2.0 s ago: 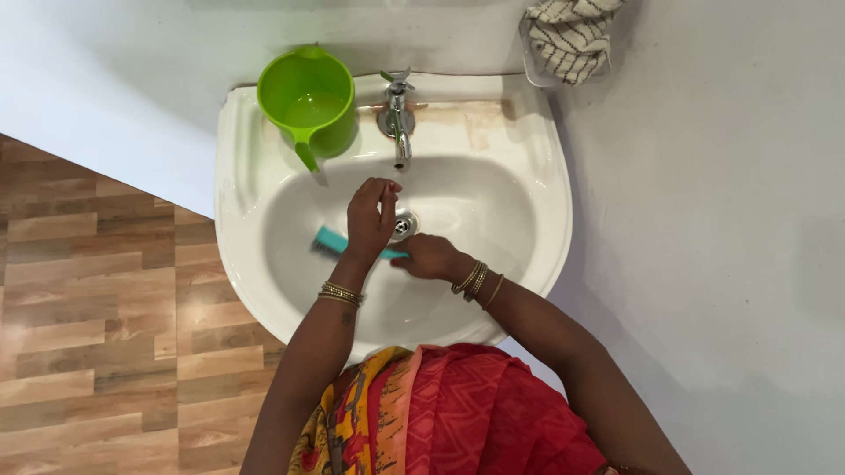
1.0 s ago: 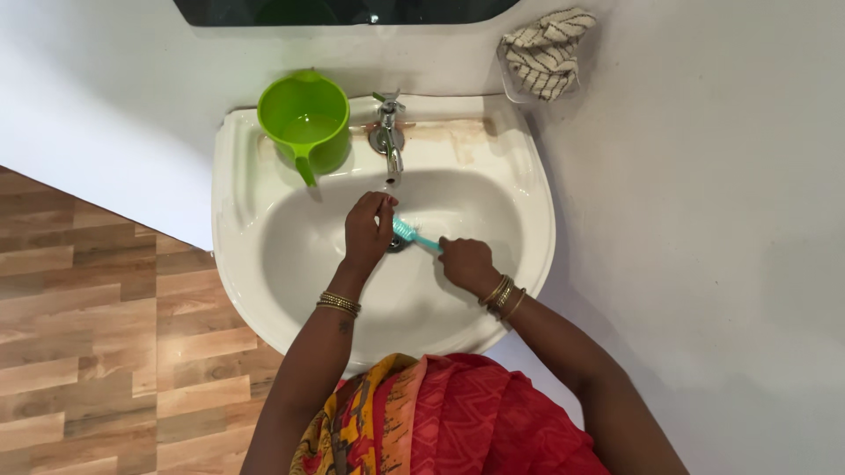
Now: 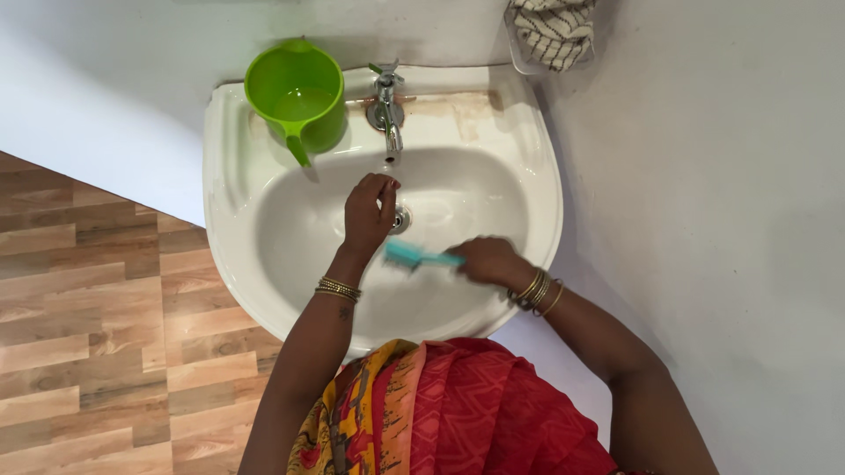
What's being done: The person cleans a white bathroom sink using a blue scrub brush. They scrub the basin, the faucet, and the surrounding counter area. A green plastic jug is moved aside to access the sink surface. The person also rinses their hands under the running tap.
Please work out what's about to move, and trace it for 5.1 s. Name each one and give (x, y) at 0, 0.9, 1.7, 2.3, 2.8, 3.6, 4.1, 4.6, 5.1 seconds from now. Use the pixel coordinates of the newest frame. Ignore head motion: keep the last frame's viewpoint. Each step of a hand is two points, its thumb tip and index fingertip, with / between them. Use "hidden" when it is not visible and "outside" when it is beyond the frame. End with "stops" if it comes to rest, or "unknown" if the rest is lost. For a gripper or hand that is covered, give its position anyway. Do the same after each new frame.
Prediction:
turquoise scrub brush: (437, 260) (493, 231) (461, 216) (429, 231) (494, 166) (441, 131) (475, 135) (465, 128) (437, 139)
left hand: (391, 184)/(395, 187) (394, 185)/(398, 189) (395, 190)/(400, 192) (394, 189)/(398, 191) (391, 183)/(396, 182) (410, 194)/(396, 146) (410, 198)/(400, 152) (410, 199)/(401, 156) (408, 200)/(400, 159)
right hand: (462, 267)/(453, 246) (509, 261)/(497, 242) (475, 237)/(471, 226) (447, 255)/(438, 228) (511, 211)/(514, 185) (466, 166)/(469, 143) (487, 165)/(487, 147) (482, 159)/(480, 146) (465, 162)/(463, 146)

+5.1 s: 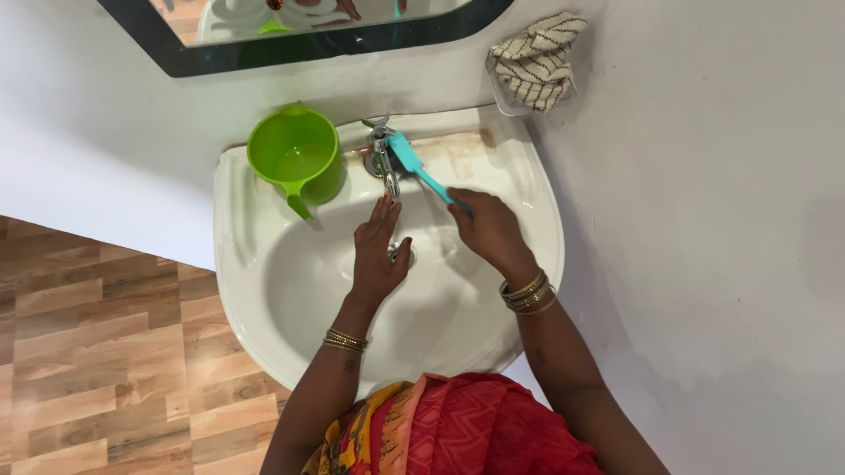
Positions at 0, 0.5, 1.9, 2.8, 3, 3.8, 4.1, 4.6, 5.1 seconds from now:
turquoise scrub brush: (430, 182) (444, 189) (432, 177) (432, 182) (459, 178) (434, 184) (455, 171) (443, 174) (430, 180)
right hand: (458, 202)/(455, 187) (462, 208)/(460, 196) (453, 201)/(450, 187) (462, 204)/(458, 191) (478, 204)/(473, 190) (460, 214)/(457, 196) (471, 204)/(469, 191) (462, 205)/(460, 188) (456, 209)/(453, 192)

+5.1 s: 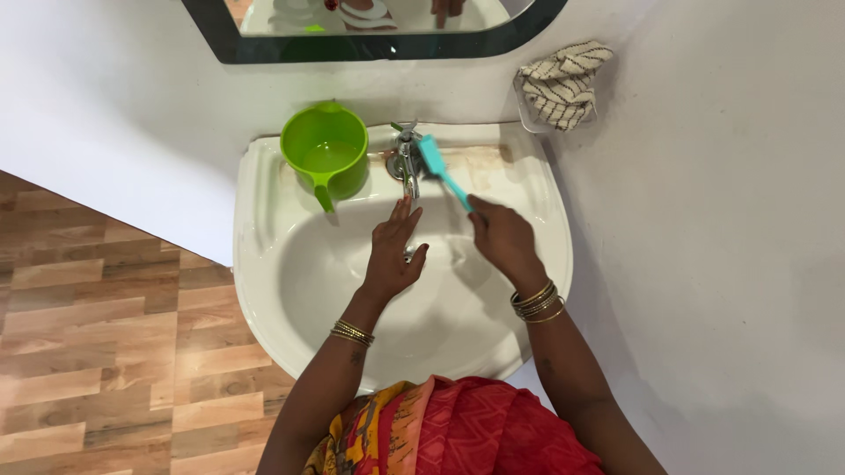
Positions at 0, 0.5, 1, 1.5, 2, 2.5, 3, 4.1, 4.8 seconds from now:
turquoise scrub brush: (452, 185) (458, 182) (471, 182) (476, 184) (504, 185) (500, 198) (462, 191) (459, 189) (493, 184)
left hand: (424, 248)/(418, 209) (422, 249)/(418, 209) (421, 248)/(417, 208) (421, 247)/(417, 207) (422, 247)/(417, 208) (420, 248)/(416, 210) (421, 248)/(417, 209) (422, 250)/(422, 223) (422, 250)/(422, 227)
right hand: (475, 216)/(472, 199) (476, 216)/(474, 198) (477, 219)/(480, 199) (490, 220)/(492, 200) (517, 221)/(518, 204) (518, 231)/(516, 211) (489, 227)/(487, 206) (489, 219)/(483, 203) (508, 216)/(506, 199)

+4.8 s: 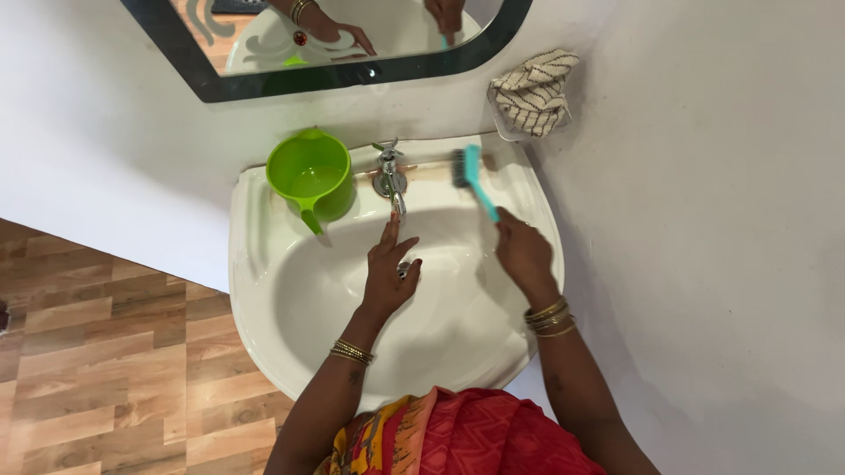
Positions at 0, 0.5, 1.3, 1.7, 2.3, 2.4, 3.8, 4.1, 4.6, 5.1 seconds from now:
turquoise scrub brush: (481, 195) (499, 195) (450, 205) (463, 200) (449, 202) (446, 206) (488, 192) (431, 206) stops
right hand: (498, 225)/(494, 209) (513, 228)/(510, 211) (480, 237)/(477, 219) (478, 239)/(478, 219) (472, 240)/(472, 218) (475, 242)/(472, 220) (497, 229)/(499, 209) (461, 244)/(459, 223) (445, 246)/(447, 218) (447, 248)/(446, 221)

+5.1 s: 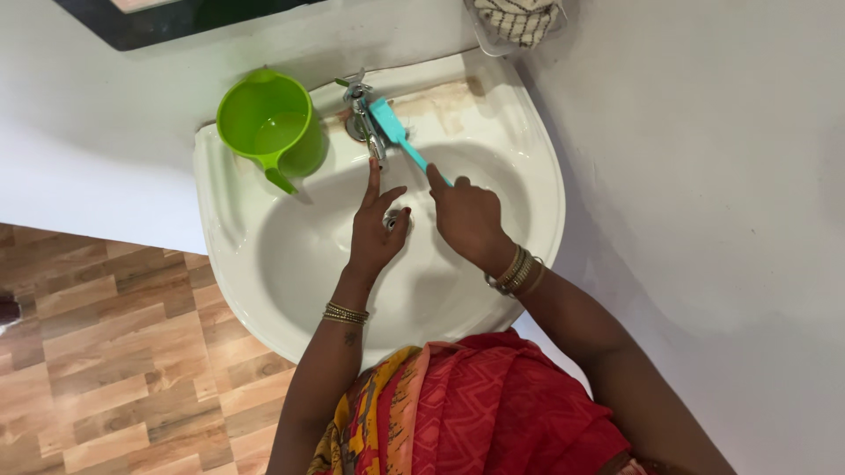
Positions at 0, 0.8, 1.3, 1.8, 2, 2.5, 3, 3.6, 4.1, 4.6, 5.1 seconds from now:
turquoise scrub brush: (412, 152) (495, 112) (490, 100) (490, 107) (459, 112) (477, 121) (497, 109) (423, 144) (435, 170) (434, 178) (457, 185)
left hand: (405, 209)/(406, 190) (405, 211)/(405, 193) (411, 212)/(408, 192) (411, 212)/(409, 192) (411, 212)/(408, 192) (412, 211)/(410, 191) (409, 212)/(408, 193) (408, 213)/(408, 194) (404, 211)/(406, 192) (396, 211)/(396, 185) (368, 212)/(353, 182)
right hand: (439, 196)/(435, 166) (501, 159)/(504, 130) (500, 142)/(499, 114) (497, 136)/(499, 126) (488, 142)/(489, 132) (497, 146)/(491, 133) (507, 139)/(498, 132) (463, 168)/(454, 146) (467, 210)/(459, 178) (465, 222)/(461, 191) (482, 216)/(493, 195)

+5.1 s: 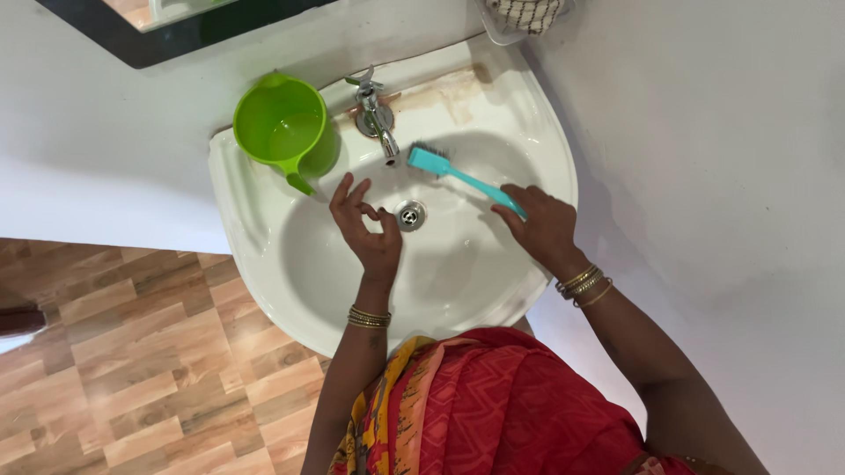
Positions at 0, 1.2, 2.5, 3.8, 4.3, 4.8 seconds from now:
turquoise scrub brush: (467, 179) (436, 184) (448, 175) (443, 211) (429, 213) (435, 220)
green plastic jug: (285, 128) (285, 128) (285, 128) (285, 128) (294, 145) (442, 100)
left hand: (381, 211)/(365, 182) (378, 208)/(359, 186) (369, 213)/(363, 205) (282, 167)/(284, 179) (281, 186)/(301, 188) (419, 140)/(434, 146)
right hand: (494, 208)/(505, 187) (470, 194)/(470, 178) (474, 196)/(479, 176) (468, 230)/(479, 213) (452, 230)/(460, 217) (452, 244)/(457, 219)

